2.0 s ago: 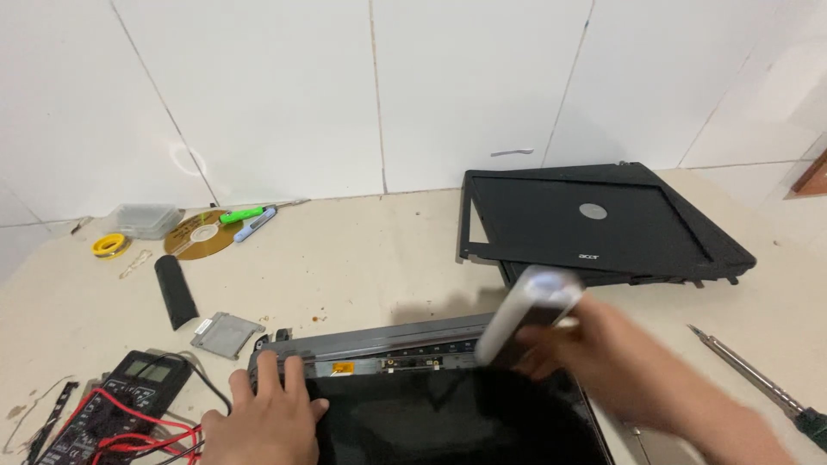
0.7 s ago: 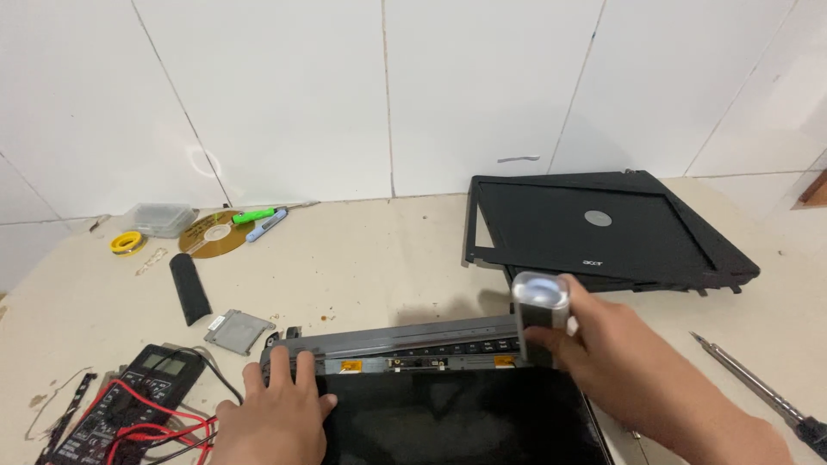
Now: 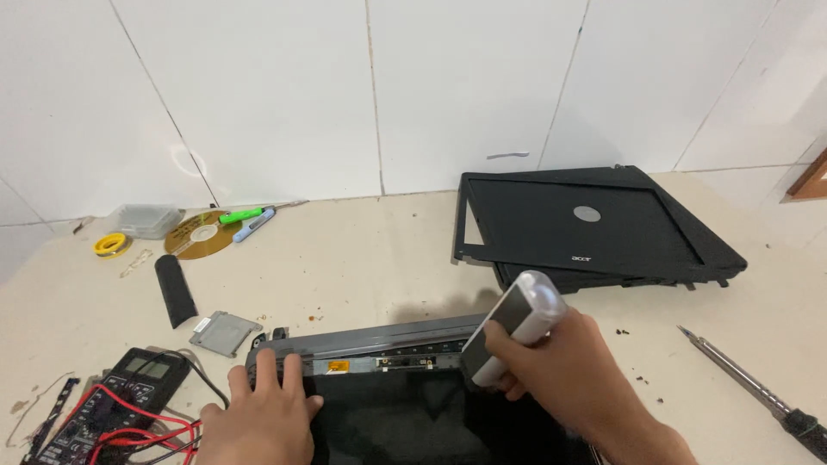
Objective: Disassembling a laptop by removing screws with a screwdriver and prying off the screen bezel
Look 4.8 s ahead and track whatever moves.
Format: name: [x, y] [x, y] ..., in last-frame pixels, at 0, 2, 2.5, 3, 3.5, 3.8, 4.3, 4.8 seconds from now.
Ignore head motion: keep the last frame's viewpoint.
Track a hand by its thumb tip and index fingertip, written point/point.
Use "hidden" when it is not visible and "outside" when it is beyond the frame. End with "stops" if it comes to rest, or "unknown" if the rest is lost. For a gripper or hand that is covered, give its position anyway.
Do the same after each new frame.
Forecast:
white and grey cleaning brush: [510, 331] [617, 285] [571, 284] [566, 287] [550, 294] [533, 301] [565, 290] [542, 298]
laptop LCD screen panel: [433, 416] [433, 416] [423, 410] stops
right hand: [489, 333]/[503, 357] [595, 262]/[613, 338] [564, 289]/[579, 283] [554, 287]/[564, 295] [539, 284]/[551, 295] [519, 296]/[528, 302] [543, 282]/[557, 282] [528, 289]/[543, 295]

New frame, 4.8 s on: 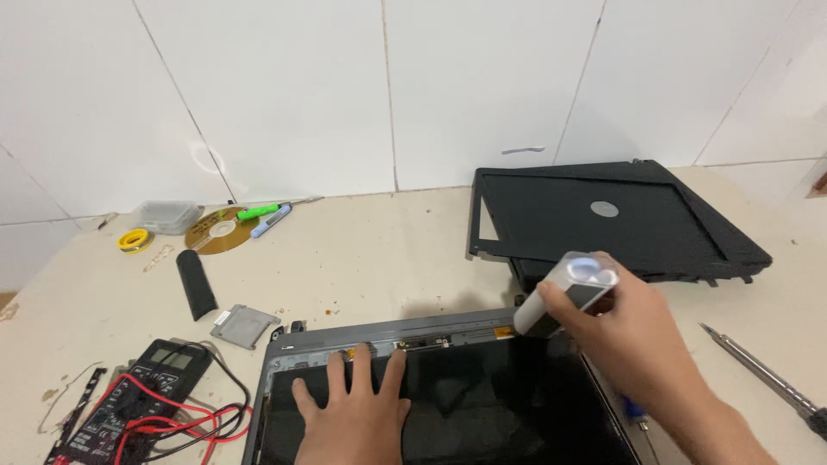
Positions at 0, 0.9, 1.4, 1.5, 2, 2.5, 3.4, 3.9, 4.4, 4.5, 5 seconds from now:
white and grey cleaning brush: [563, 294] [596, 291] [593, 288] [568, 296] [557, 294] [554, 290] [534, 298] [554, 292] [546, 297] [546, 296] [568, 284]
right hand: [550, 285]/[564, 291] [592, 278]/[596, 320] [578, 280]/[592, 324] [559, 293]/[574, 320] [550, 295]/[572, 325] [533, 291]/[539, 318] [528, 303]/[534, 325] [547, 300]/[546, 307] [553, 297]/[545, 315] [550, 302]/[542, 305] [563, 291]/[561, 297]

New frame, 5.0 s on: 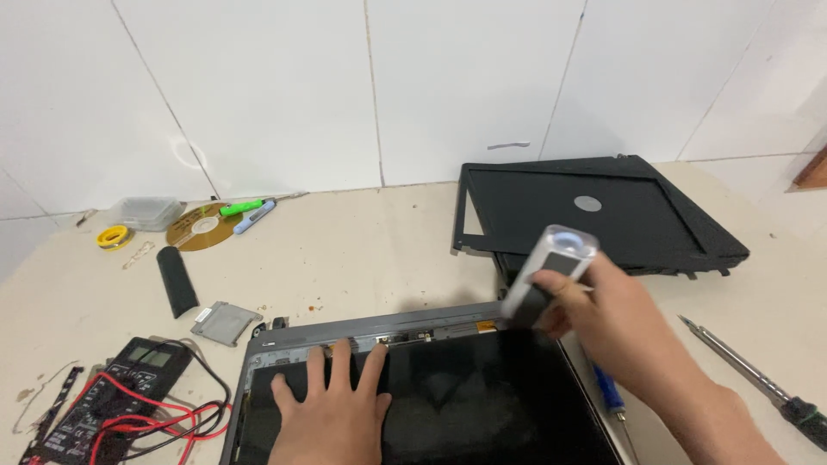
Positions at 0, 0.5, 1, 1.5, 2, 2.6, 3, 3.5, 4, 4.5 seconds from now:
white and grey cleaning brush: [545, 276] [588, 285] [583, 288] [543, 283] [560, 285] [555, 282] [498, 295] [478, 304] [456, 330] [336, 299]
left hand: [389, 400]/[380, 349] [386, 401]/[378, 351] [390, 400]/[379, 351] [390, 401]/[380, 351] [390, 399]/[380, 352] [390, 399]/[380, 354] [388, 399]/[379, 352] [386, 401]/[377, 352] [395, 398]/[377, 329] [369, 319]/[353, 299]
right hand: [540, 284]/[539, 289] [573, 278]/[594, 299] [565, 271]/[592, 321] [544, 281]/[542, 264] [537, 273]/[555, 281] [525, 267]/[541, 280] [481, 291]/[492, 296] [459, 311]/[479, 304] [441, 352]/[450, 312] [423, 423]/[412, 419]

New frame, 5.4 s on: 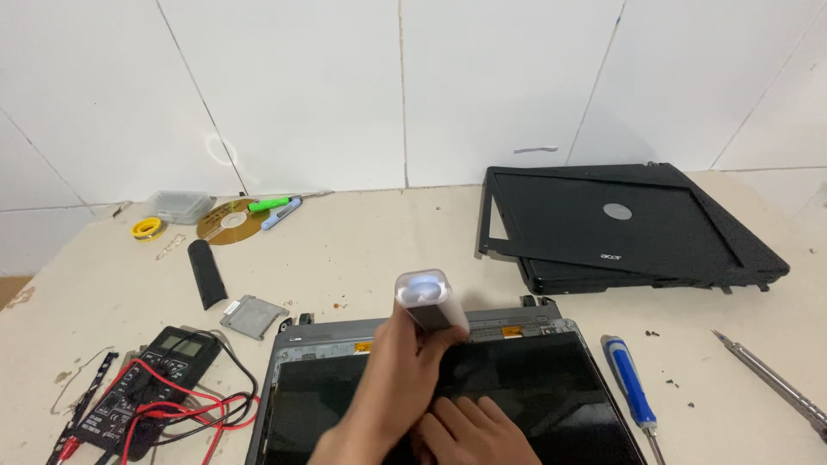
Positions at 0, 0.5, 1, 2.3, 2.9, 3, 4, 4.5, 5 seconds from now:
white and grey cleaning brush: [432, 305] [432, 305] [394, 297] [296, 315] [221, 350] [217, 359] [211, 438] [298, 438] [400, 437]
left hand: [461, 332]/[443, 310] [453, 339]/[443, 284] [421, 331]/[404, 287] [325, 340]/[302, 310] [259, 376]/[226, 348] [255, 380]/[228, 349] outside/[240, 404] unknown
right hand: [427, 435]/[436, 442] [428, 437]/[436, 439] [430, 440]/[437, 446] [453, 393]/[452, 396] [453, 392]/[451, 396] [454, 395]/[451, 399] [453, 393]/[450, 396] [448, 393]/[447, 400] [475, 390]/[400, 427]

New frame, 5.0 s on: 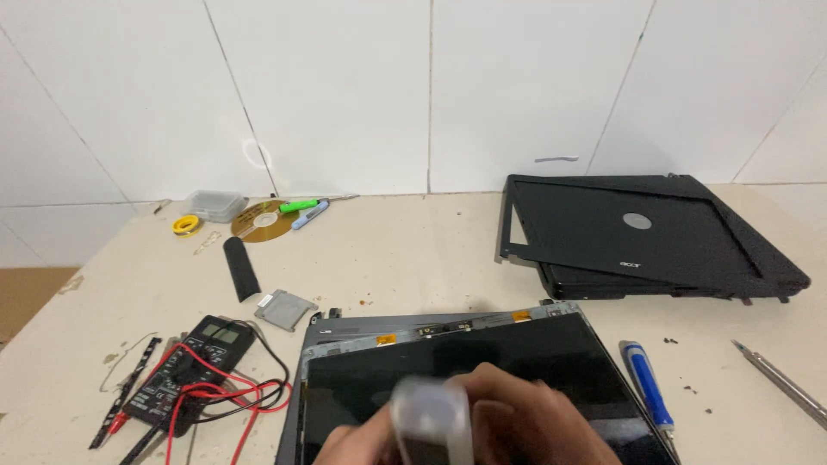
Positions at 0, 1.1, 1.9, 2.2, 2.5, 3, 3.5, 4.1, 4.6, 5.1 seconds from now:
white and grey cleaning brush: [432, 424] [628, 342] [617, 381] [609, 363] [605, 338] [630, 312] [609, 333] [652, 321] [609, 355] [607, 339]
laptop LCD screen panel: [468, 390] [466, 379] [449, 376] [440, 362] [431, 357] [397, 344] [400, 346] [396, 350] stops
left hand: [433, 463]/[445, 402] outside/[528, 436] [329, 356]/[286, 388] [297, 329]/[288, 377] [282, 304]/[302, 306] [245, 304]/[269, 318] [281, 299]/[273, 317] [279, 301]/[272, 316] [274, 306]/[274, 315] [278, 309]/[267, 328]
right hand: [508, 379]/[434, 413] [649, 276]/[631, 313] [588, 310]/[606, 366] [614, 281]/[586, 318] [620, 270]/[621, 322] [616, 295]/[636, 281] [579, 331]/[600, 330] [638, 341]/[622, 315] [589, 366]/[577, 349] [593, 350]/[582, 332]

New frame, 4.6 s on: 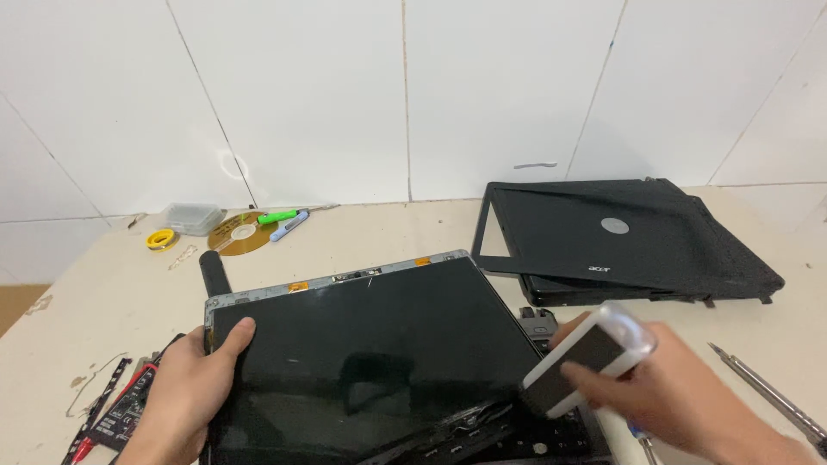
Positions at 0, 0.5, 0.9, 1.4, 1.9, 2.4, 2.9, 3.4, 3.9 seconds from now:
white and grey cleaning brush: [585, 360] [584, 345] [543, 377] [538, 370] [458, 449] [466, 437] [475, 426] [636, 344] [603, 392]
laptop LCD screen panel: [375, 368] [376, 367] [378, 369] [381, 369] [406, 369] [418, 366] [413, 367] [405, 366] [365, 371]
left hand: [248, 320]/[250, 329] [253, 323]/[243, 342] [257, 325]/[250, 339] [261, 326]/[249, 341] [278, 333]/[262, 355] [286, 332]/[272, 355] [284, 328]/[280, 332] [265, 324]/[277, 328] [218, 318]/[232, 332]
right hand: [566, 373]/[555, 355] [570, 356]/[560, 338] [527, 381]/[520, 365] [524, 371]/[520, 362] outside/[422, 436] [458, 429]/[444, 380] [446, 452]/[440, 418] [630, 282]/[633, 343] [555, 355]/[593, 384]

